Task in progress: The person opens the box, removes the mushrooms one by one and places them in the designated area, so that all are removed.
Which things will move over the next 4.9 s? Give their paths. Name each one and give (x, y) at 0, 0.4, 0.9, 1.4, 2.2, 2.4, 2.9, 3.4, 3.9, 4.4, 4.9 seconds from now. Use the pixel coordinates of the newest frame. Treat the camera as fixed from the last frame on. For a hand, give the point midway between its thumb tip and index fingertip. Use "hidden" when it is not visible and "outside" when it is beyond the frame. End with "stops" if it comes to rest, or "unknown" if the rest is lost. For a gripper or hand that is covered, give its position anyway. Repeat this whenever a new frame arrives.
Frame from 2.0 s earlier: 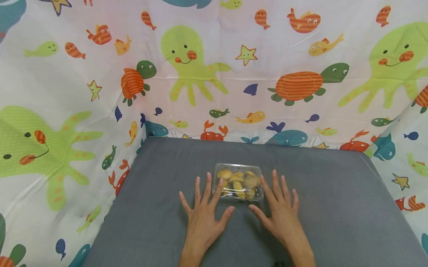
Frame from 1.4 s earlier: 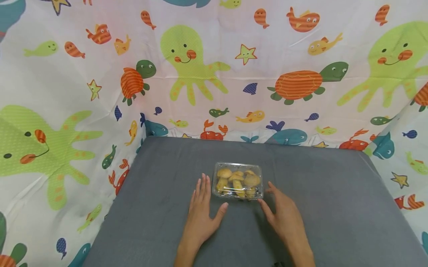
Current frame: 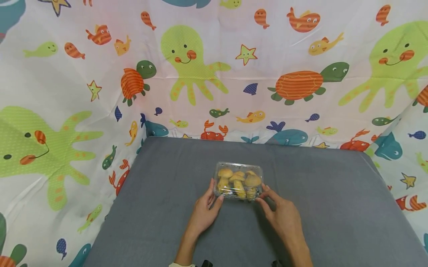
clear plastic clamshell box: (239, 181) (239, 181) (240, 181) (240, 180) (241, 177) (242, 176) (241, 175) stops
right hand: (259, 198) (259, 197) (261, 194) (263, 189) (269, 163) (269, 158) (268, 148) (266, 147) (263, 153) stops

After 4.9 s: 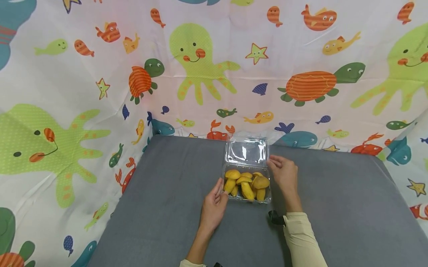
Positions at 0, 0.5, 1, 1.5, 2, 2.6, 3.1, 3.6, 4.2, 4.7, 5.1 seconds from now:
yellow mushroom: (261, 187) (261, 187) (261, 187) (261, 187) (261, 187) (261, 187) (260, 188) (258, 188) (261, 188) (270, 180) (279, 176)
right hand: (270, 158) (269, 160) (271, 159) (270, 167) (269, 180) (265, 183) (262, 183) (266, 179) (264, 178) (277, 171) (288, 168)

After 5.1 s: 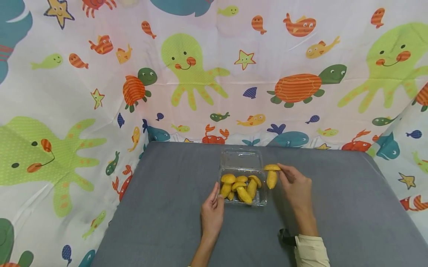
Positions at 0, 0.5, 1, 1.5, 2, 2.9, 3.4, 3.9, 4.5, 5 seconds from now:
yellow mushroom: (272, 176) (280, 173) (277, 175) (275, 177) stops
right hand: (280, 167) (287, 164) (284, 166) (280, 168) (282, 169) (281, 165) (256, 175) (236, 180) (230, 180) (231, 177)

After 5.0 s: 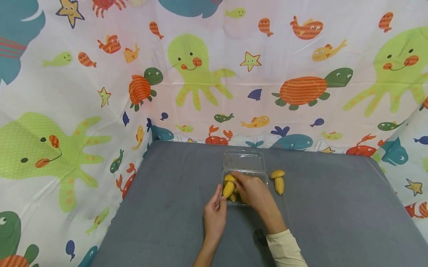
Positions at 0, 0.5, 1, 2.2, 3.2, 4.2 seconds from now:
yellow mushroom: (229, 185) (234, 185) (239, 182) (267, 180) (288, 179) (298, 183)
right hand: (235, 178) (239, 175) (245, 172) (272, 169) (292, 168) (303, 173)

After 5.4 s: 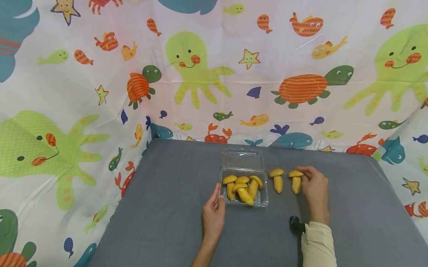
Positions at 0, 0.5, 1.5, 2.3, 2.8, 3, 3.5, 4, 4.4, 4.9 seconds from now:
right hand: (301, 171) (303, 171) (306, 168) (271, 175) (258, 179) (253, 180) (247, 182) (245, 183) (243, 184) (240, 186)

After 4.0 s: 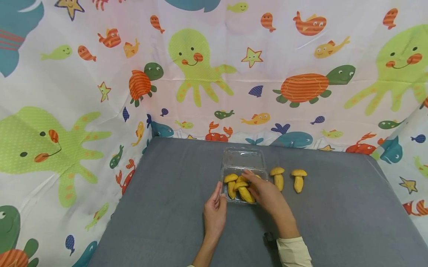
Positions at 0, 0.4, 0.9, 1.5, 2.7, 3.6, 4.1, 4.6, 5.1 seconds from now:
yellow mushroom: (244, 193) (244, 193) (244, 193) (241, 194) (247, 189) (274, 181) (294, 178) (309, 178) (320, 180)
right hand: (246, 181) (244, 182) (241, 185) (240, 189) (249, 181) (279, 171) (301, 169) (317, 168) (328, 171)

